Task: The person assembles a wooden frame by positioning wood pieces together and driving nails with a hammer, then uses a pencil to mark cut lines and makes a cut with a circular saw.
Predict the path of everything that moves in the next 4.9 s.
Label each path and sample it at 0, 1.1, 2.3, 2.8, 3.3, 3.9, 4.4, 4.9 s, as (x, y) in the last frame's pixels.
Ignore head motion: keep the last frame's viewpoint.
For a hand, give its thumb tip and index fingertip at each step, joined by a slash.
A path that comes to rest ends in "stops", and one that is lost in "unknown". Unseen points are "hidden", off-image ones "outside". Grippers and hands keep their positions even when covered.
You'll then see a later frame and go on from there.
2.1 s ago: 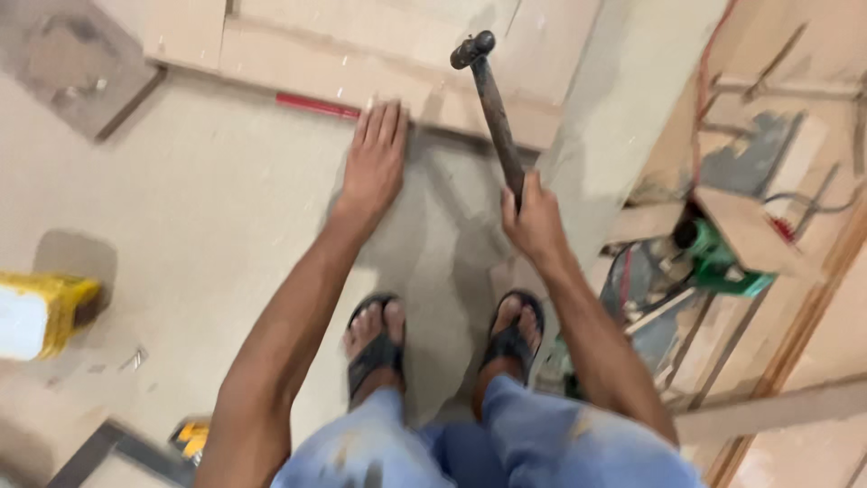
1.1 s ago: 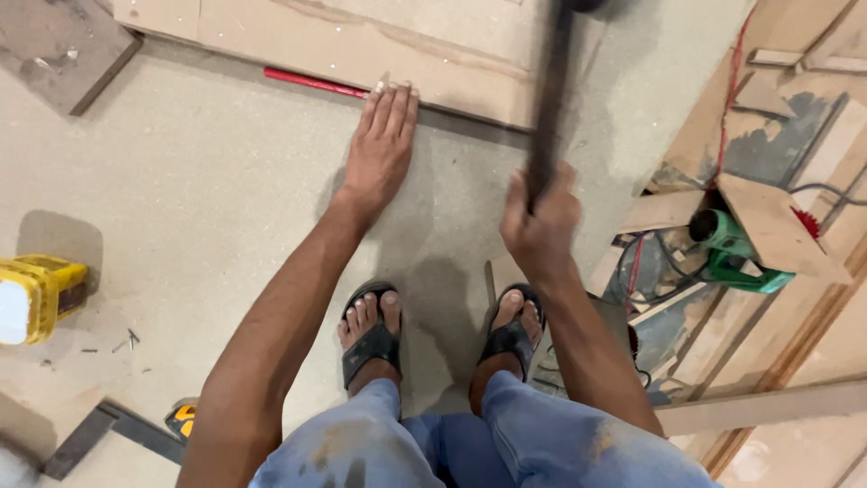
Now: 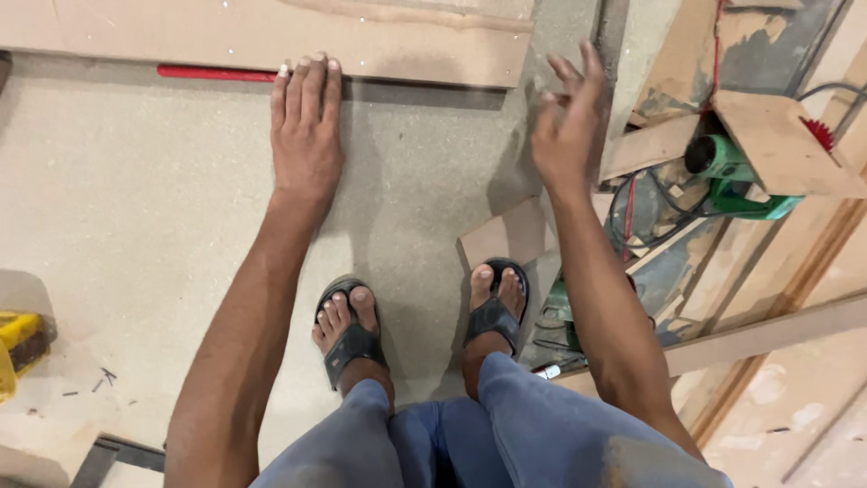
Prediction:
red pencil: (224, 73) (224, 73) (229, 104) (95, 256) stops
wooden frame assembly: (325, 34) (325, 34) (325, 34) (325, 34) (325, 34) (325, 34) (325, 34) (336, 8)
stained square wooden block: (4, 68) (4, 68) (4, 68) (4, 68) outside outside outside hidden
left hand: (320, 113)/(327, 62) (327, 114)/(329, 61) (259, 130)/(232, 101) (87, 184)/(42, 179) outside outside (6, 379)/outside (72, 302)/outside
right hand: (555, 105)/(586, 52) outside (407, 38)/outside (399, 43)/outside (362, 59)/(374, 11) (388, 60)/(392, 21) (389, 56)/(399, 13) (426, 32)/outside

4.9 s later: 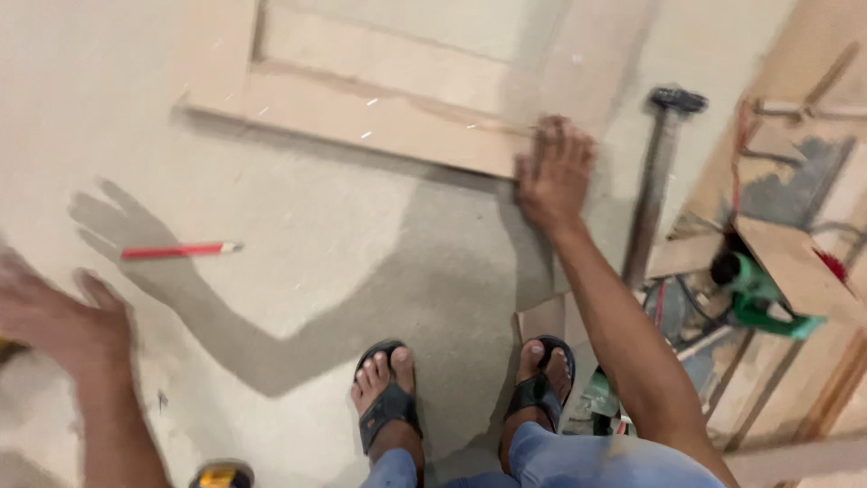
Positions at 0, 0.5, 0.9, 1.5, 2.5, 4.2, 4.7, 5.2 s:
ball-peen hammer: (654, 183) (654, 183) (654, 183) (654, 183) (585, 253) (538, 237) stops
wooden frame assembly: (454, 108) (503, 105) (412, 111) (390, 121) (434, 100) (405, 1) stops
left hand: (135, 266)/(60, 242) (381, 221)/(364, 177) (398, 178)/(337, 153) (407, 144)/(328, 112) (366, 56)/outside outside outside unknown
right hand: (519, 155)/(548, 116) (526, 180)/(570, 133) (445, 220)/(467, 163) (621, 186)/(679, 169) (610, 264)/(622, 228) unknown

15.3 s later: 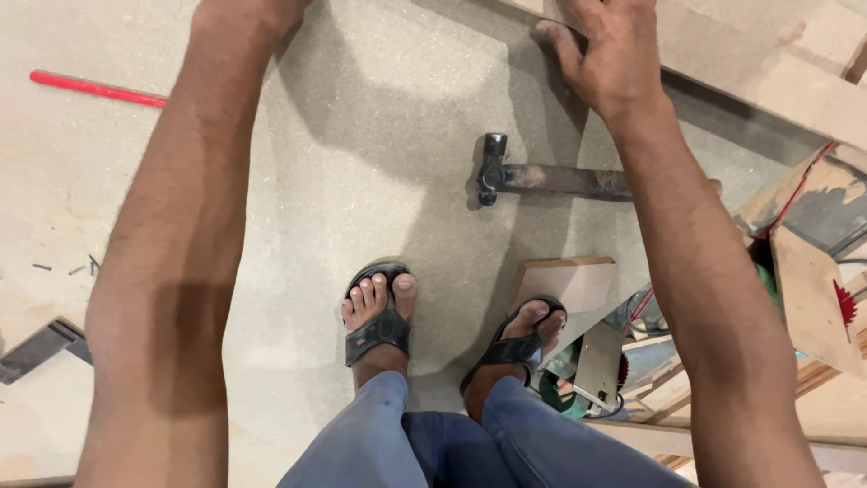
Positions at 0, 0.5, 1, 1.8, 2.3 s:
long wooden strip: (691, 41) (719, 49) (546, 18) (508, 15) (522, 28)
right hand: (553, 34)/outside (576, 21)/(571, 14) (664, 96)/(721, 64) unknown

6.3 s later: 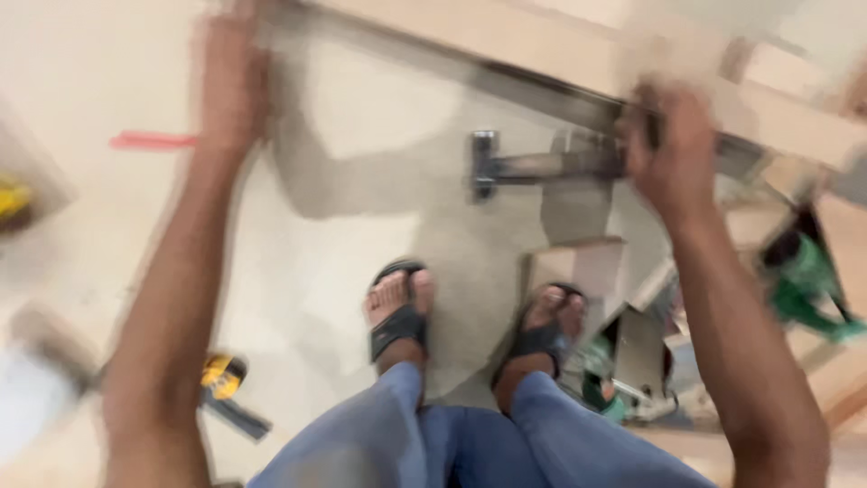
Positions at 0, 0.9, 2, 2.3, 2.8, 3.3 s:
red pencil: (157, 141) (439, 142) (664, 236) (653, 235) (630, 236) (636, 233)
long wooden strip: (555, 45) (498, 118) stops
left hand: (262, 52)/outside (362, 177)/(384, 137) (543, 182)/(577, 151) (543, 180)/(578, 154) (544, 180)/(579, 153) (537, 179)/(571, 155)
right hand: (628, 114)/(643, 89) (562, 274)/(591, 238) (650, 216)/(658, 193) (633, 204)/(643, 193) (612, 205)/(625, 198) (610, 201)/(620, 196)

